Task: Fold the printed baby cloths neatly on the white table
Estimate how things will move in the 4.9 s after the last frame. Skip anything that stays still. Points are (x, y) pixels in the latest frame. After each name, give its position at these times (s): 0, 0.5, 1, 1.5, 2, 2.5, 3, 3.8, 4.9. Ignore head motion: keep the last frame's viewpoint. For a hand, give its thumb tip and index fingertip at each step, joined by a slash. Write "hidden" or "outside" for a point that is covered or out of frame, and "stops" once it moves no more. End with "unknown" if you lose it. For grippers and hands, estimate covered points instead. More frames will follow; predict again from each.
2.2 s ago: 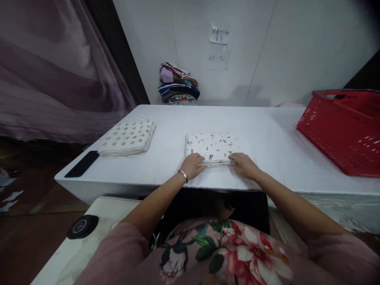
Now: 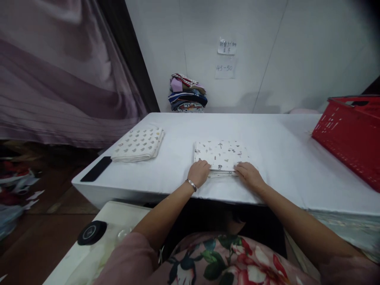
left hand: (208, 170)/(210, 170) (215, 164)/(214, 165) (222, 171)/(218, 162) (213, 159)/(212, 158) (200, 152)/(197, 154) (197, 153)/(196, 157) (197, 154)/(196, 155) (211, 155)/(205, 149) (211, 155)/(206, 148)
right hand: (237, 171)/(234, 170) (238, 173)/(234, 170) (231, 153)/(229, 149) (231, 158)/(232, 152) (231, 157)/(232, 152) (231, 157)/(232, 152) (233, 159)/(232, 153) (222, 151)/(225, 144) (242, 158)/(240, 154)

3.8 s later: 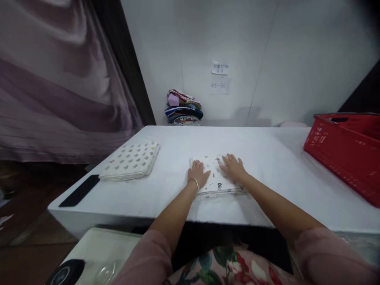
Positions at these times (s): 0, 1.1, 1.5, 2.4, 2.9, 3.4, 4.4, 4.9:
left hand: (209, 171)/(203, 163) (209, 170)/(203, 163) (213, 183)/(211, 179) (208, 192)/(209, 185) (220, 187)/(221, 186) (217, 181)/(218, 187) (219, 187)/(219, 189) (212, 190)/(213, 187)
right hand: (220, 166)/(222, 158) (241, 174)/(238, 169) (258, 174)/(254, 174) (254, 180)/(254, 176) (245, 188)/(242, 183) (245, 188)/(241, 183) stops

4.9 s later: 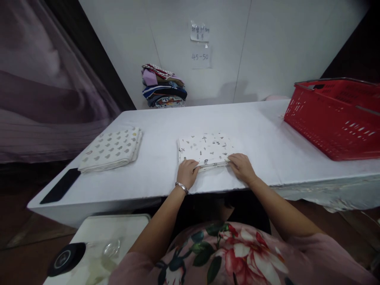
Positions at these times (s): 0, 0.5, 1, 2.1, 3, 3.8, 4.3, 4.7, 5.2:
left hand: (199, 167)/(200, 164) (198, 168)/(200, 166) (191, 172)/(194, 170) (198, 170)/(200, 166) (182, 154)/(181, 157) (183, 152)/(182, 153) (184, 147)/(177, 148) (185, 146)/(180, 147) (186, 147)/(179, 143)
right hand: (230, 163)/(226, 159) (230, 161)/(226, 159) (230, 162)/(226, 159) (203, 160)/(202, 153) (203, 160)/(202, 153) (203, 160)/(202, 153) (203, 160)/(202, 153) (223, 142)/(228, 134) (223, 142)/(230, 135)

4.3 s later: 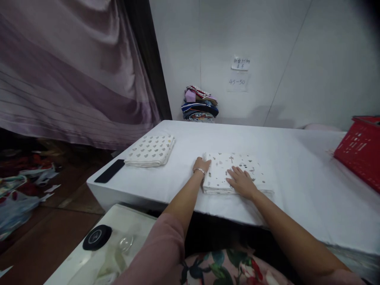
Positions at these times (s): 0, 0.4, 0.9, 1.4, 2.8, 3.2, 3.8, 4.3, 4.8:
white baby cloth with small mixed prints: (234, 173) (234, 173) (232, 173) (241, 159) stops
left hand: (210, 161)/(203, 160) (212, 161)/(206, 160) (212, 162)/(206, 156) (222, 152)/(215, 145) (216, 163)/(213, 166) (215, 163)/(212, 161) (228, 167)/(230, 164) stops
right hand: (228, 179)/(227, 172) (252, 165)/(258, 158) (253, 165)/(260, 159) (263, 157)/(271, 154) (271, 170)/(272, 167) (270, 170)/(269, 165) (255, 173)/(251, 168) stops

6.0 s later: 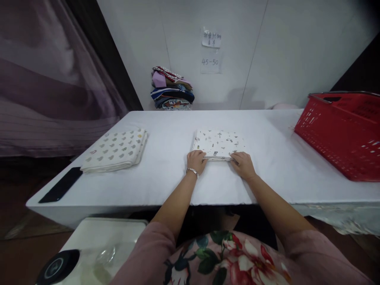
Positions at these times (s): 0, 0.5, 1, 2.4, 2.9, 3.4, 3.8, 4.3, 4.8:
left hand: (206, 159)/(207, 155) (206, 159)/(207, 157) (211, 158)/(213, 158) (207, 164)/(207, 161) (204, 160)/(204, 164) (198, 151)/(196, 152) (200, 148)/(199, 152) stops
right hand: (232, 160)/(229, 156) (232, 160)/(230, 157) (231, 159)/(229, 155) (242, 152)/(239, 146) (222, 154)/(222, 149) stops

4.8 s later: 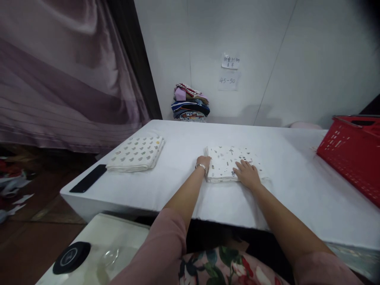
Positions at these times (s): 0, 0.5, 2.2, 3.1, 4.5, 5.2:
white baby cloth with small mixed prints: (234, 164) (234, 164) (235, 168) (239, 173) stops
left hand: (211, 159)/(209, 161) (210, 159)/(208, 157) (223, 183)/(215, 170) (208, 167)/(209, 159) (208, 166)/(210, 160) (205, 164)/(209, 160)
right hand: (235, 169)/(235, 164) (235, 169)/(235, 163) (264, 168)/(263, 162) (227, 183)/(227, 174) stops

